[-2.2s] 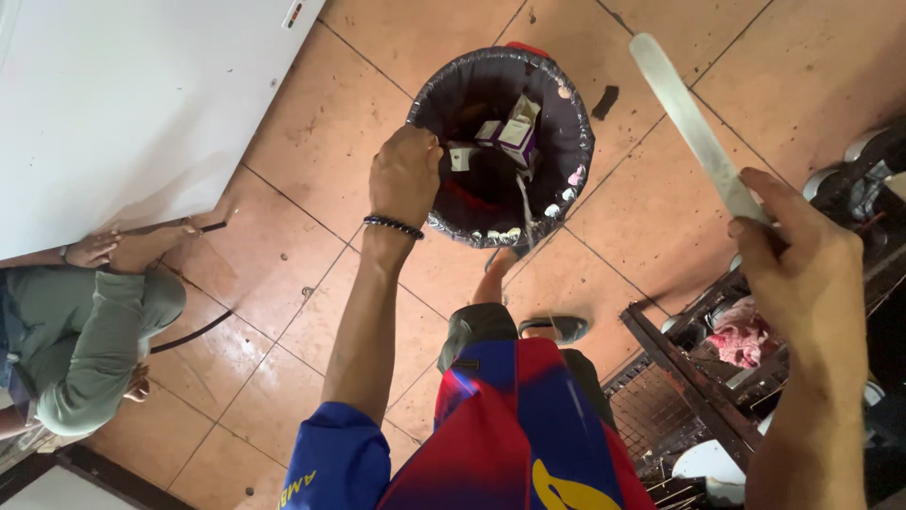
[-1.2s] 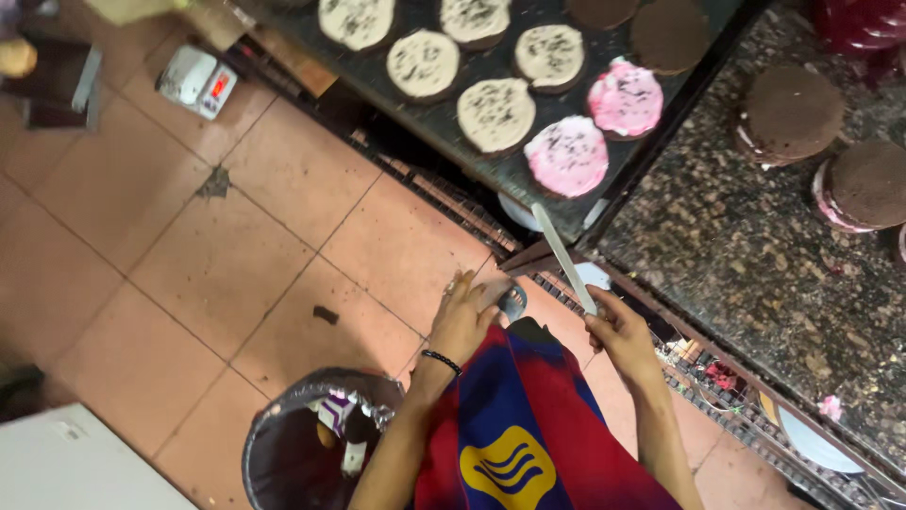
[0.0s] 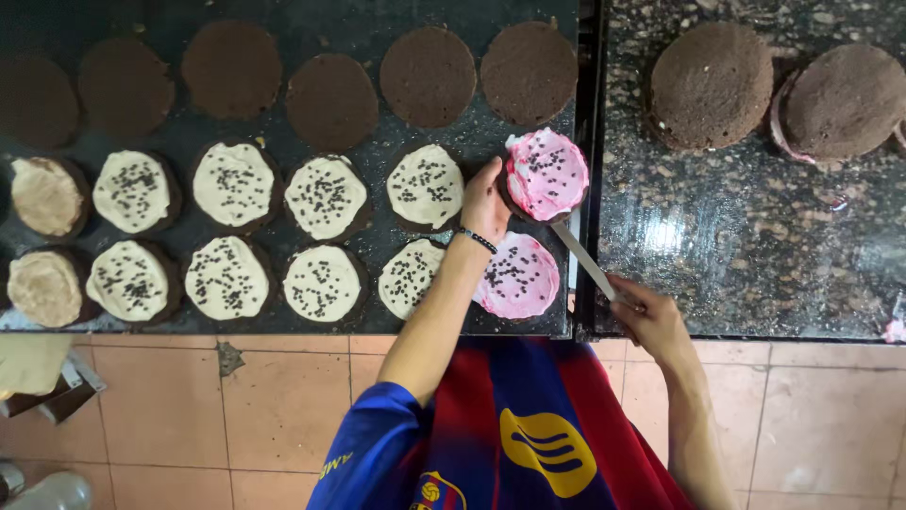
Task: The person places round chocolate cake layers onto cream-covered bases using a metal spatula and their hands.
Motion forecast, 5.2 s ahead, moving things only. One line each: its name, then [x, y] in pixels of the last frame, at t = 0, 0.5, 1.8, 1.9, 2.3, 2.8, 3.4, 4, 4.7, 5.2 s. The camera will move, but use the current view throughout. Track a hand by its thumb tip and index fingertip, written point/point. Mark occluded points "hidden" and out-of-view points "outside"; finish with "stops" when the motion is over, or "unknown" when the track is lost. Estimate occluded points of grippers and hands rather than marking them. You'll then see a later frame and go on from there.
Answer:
metal spatula: [583, 258] [591, 208] [660, 280] [646, 252] [595, 174] [627, 189] [581, 275] [550, 256] [659, 288] [707, 219]
pink-frosted cake layer: [546, 174] [553, 150] [512, 240] [512, 245] [559, 279] [559, 279] hidden hidden hidden hidden
plain round chocolate cake layer: [528, 72] [528, 72] [528, 72] [528, 72] [528, 72] [579, 110] [518, 242] [478, 229] [470, 220] [505, 227]
left hand: [497, 163]/[514, 156] [495, 147]/[511, 143] [469, 255]/[466, 240] [473, 259]/[464, 244] [531, 162]/[515, 153] [565, 115]/[553, 89] [483, 259]/[491, 227] [520, 252]/[511, 208] [533, 234]/[522, 187] [538, 230]/[524, 185]
right hand: [614, 310]/[613, 281] [598, 242]/[609, 211] [683, 308]/[678, 276] [670, 288]/[667, 256] [601, 206]/[602, 178] [637, 227]/[641, 195] [604, 308]/[600, 273] [571, 281]/[563, 249] [651, 264]/[639, 253] [681, 212]/[689, 203]

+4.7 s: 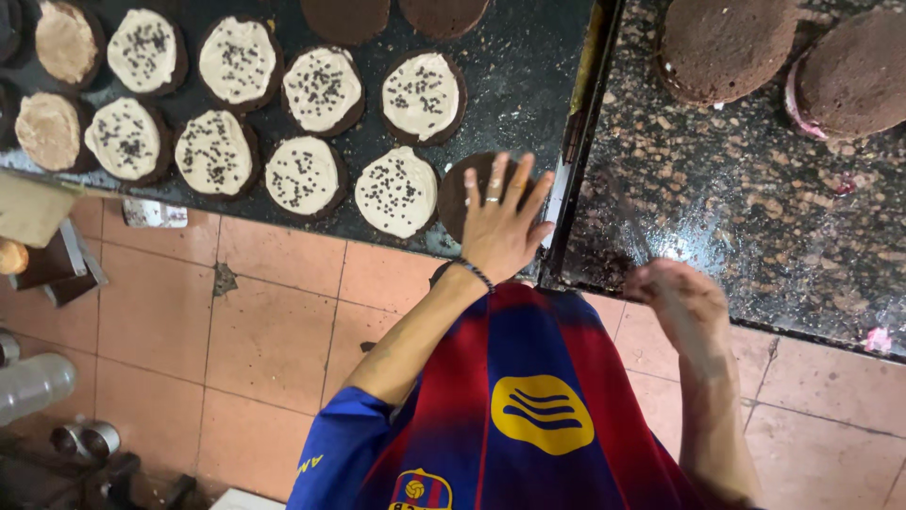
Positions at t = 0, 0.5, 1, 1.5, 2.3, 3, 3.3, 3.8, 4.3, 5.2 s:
metal spatula: [671, 305] [739, 242] [715, 269] [593, 309] [709, 177] [731, 189] [874, 261] [750, 263] [658, 300] [601, 112]
plain round chocolate cake layer: [487, 200] [522, 214] [530, 229] [532, 244] [595, 249] [595, 249] [592, 174] [610, 170] [585, 132] outside
left hand: [550, 226]/[547, 175] [555, 223]/[550, 173] [574, 259]/[581, 209] [532, 231]/[529, 185] [491, 217]/[499, 187] [543, 238]/[546, 213] [605, 185]/[595, 132] [633, 181]/[630, 126] [525, 213]/[527, 180] [542, 105]/[543, 91]
right hand: [668, 278]/[657, 265] [713, 230]/[724, 221] [706, 265]/[713, 264] [574, 307]/[585, 298] [628, 207]/[616, 203] [692, 229]/[665, 230] [822, 242]/[837, 237] [724, 296]/[770, 269] [636, 338]/[660, 313] [600, 125]/[596, 116]

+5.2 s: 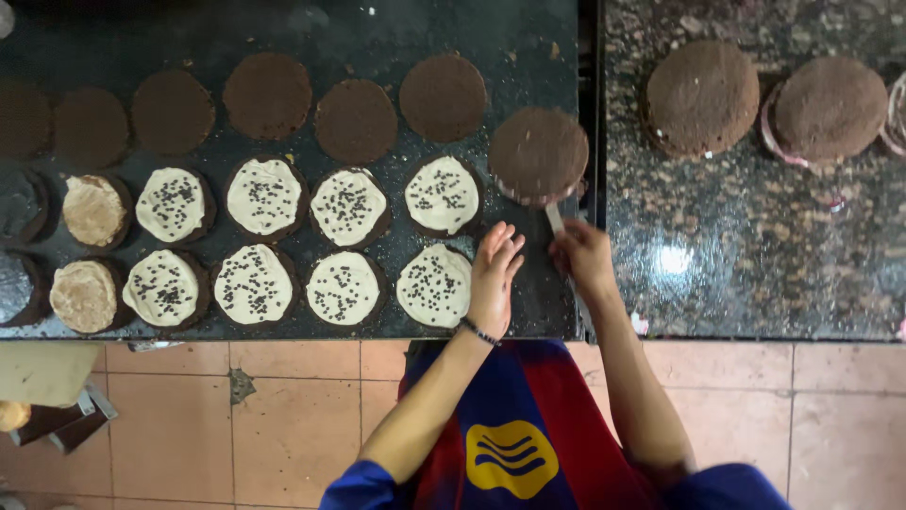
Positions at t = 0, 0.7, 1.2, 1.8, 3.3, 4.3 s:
metal spatula: [556, 222] [563, 273] [559, 265] [585, 232] [554, 195] [569, 277]
plain round chocolate cake layer: [538, 153] [486, 44] [486, 44] [486, 44] [486, 44] [488, 226]
plain round chocolate cake layer: [443, 98] [443, 98] [443, 98] [443, 98] [443, 98] [497, 242]
white-cream cake layer with chocolate chips: [442, 194] [442, 194] [504, 200] [536, 189] [536, 292] hidden
left hand: [505, 245]/[503, 225] [410, 240]/[406, 222] [465, 194]/[485, 187] [487, 188]/[497, 180] [506, 165]/[504, 158] [466, 257]/[473, 231]
right hand: [559, 233]/[554, 225] [572, 277]/[571, 290] [577, 278]/[573, 287] [592, 244]/[590, 249] [548, 184]/[546, 194] [590, 300]/[581, 293]

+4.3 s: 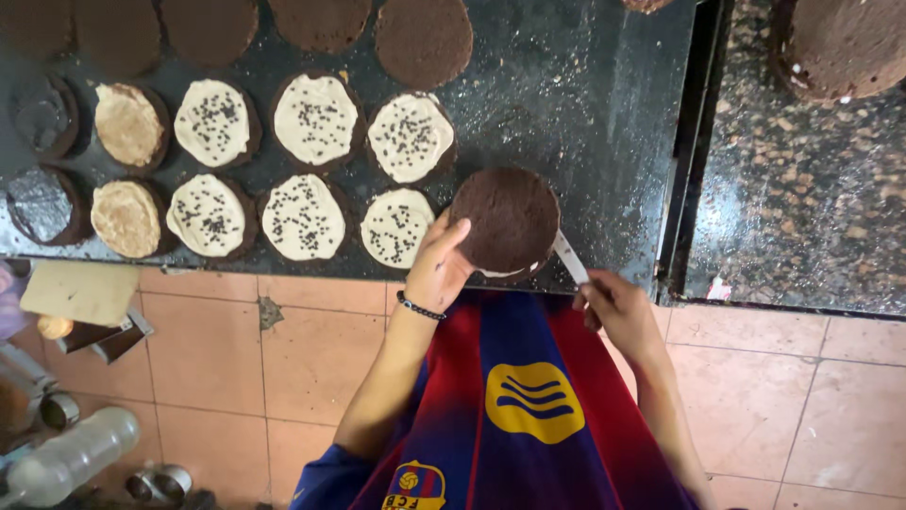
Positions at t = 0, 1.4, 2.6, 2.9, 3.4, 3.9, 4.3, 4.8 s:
metal spatula: [571, 259] [565, 292] [688, 260] [609, 318] [628, 305] [568, 239] [561, 329] [749, 318]
plain round chocolate cake layer: [505, 218] hidden hidden hidden [686, 30] stops
plain round chocolate cake layer: [505, 218] [500, 248] [510, 252] [517, 252] [503, 267] [522, 254] [522, 254] [544, 231]
left hand: [465, 221]/[479, 191] [539, 261]/[545, 211] [542, 271]/[557, 222] [543, 256]/[547, 211] [494, 274]/[481, 238] [443, 281]/[450, 239] [467, 287]/[469, 255] [556, 238]/[545, 186]
right hand: [587, 288]/[579, 278] [588, 308]/[586, 309] [654, 253]/[655, 246] [581, 312]/[579, 302] [600, 285]/[592, 267] [524, 261]/[513, 254] [563, 314]/[563, 314] [724, 312]/[732, 301]

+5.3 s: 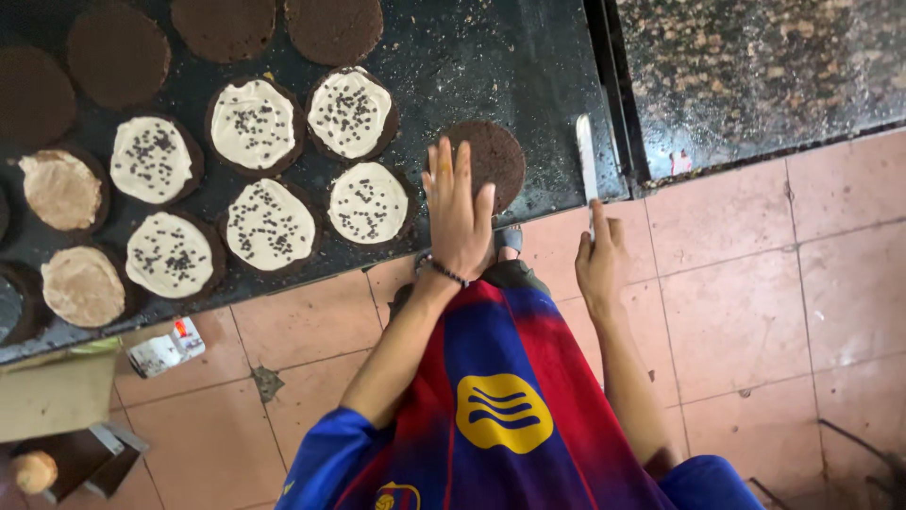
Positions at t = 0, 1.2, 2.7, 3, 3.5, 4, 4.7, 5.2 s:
metal spatula: [592, 198] [501, 169] [434, 162] [429, 182] [408, 225] [486, 192] [391, 121] [418, 149]
plain round chocolate cake layer: [478, 166] [442, 71] outside stops
plain round chocolate cake layer: [333, 23] [333, 23] [333, 23] [333, 23] [333, 23] [333, 23] outside [244, 112]
white-cream cake layer with chocolate chips: [351, 113] [351, 113] [321, 97] [282, 128] [249, 214] [185, 216] [205, 214] [205, 214]
left hand: [490, 186]/[464, 143] [403, 162]/[401, 144] [335, 91]/[348, 89] [295, 136]/[313, 126] [281, 221]/[290, 211] [278, 224]/[275, 212] [315, 21]/[316, 1] [293, 138]/[296, 104]
right hand: [588, 234]/[597, 197] [502, 170]/[496, 177] [445, 181]/[447, 198] [440, 198]/[442, 204] [424, 233]/[426, 237] [503, 199]/[504, 205] [403, 132]/[401, 146] [434, 165]/[428, 169]

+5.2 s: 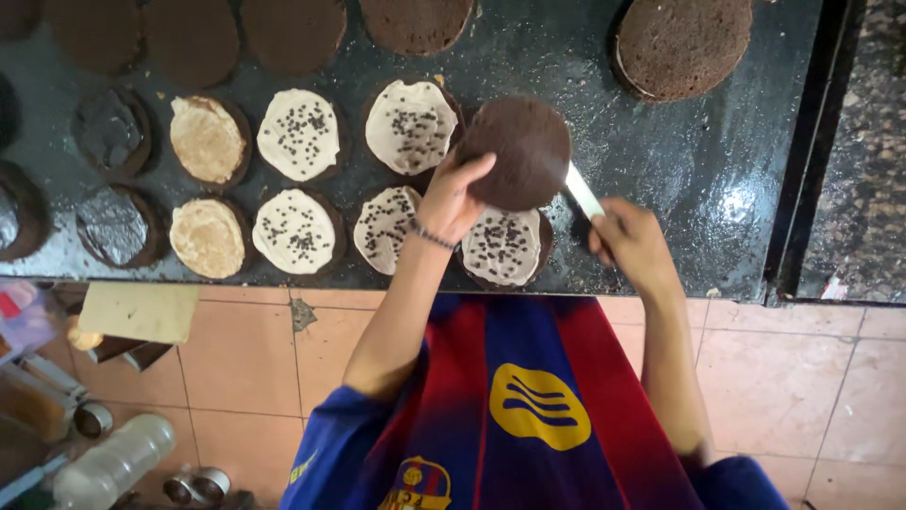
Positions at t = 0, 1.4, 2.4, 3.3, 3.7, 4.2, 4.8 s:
metal spatula: [587, 198] [539, 273] [684, 251] [625, 272] [572, 206] [515, 313] [749, 284]
plain round chocolate cake layer: [515, 153] [457, 218] [487, 216] [514, 245] [495, 252] [497, 216] [508, 206]
left hand: [489, 161]/[493, 128] [493, 242]/[489, 195] [531, 248]/[540, 198] [486, 258]/[468, 222] [456, 269]/[446, 227] [402, 281]/[412, 251] [546, 227]/[549, 178]
right hand: [599, 218]/[588, 218] [561, 285]/[559, 282] [640, 242]/[642, 238] [589, 258]/[588, 244] [520, 218]/[512, 214] [504, 290]/[513, 283] [716, 271]/[722, 266]

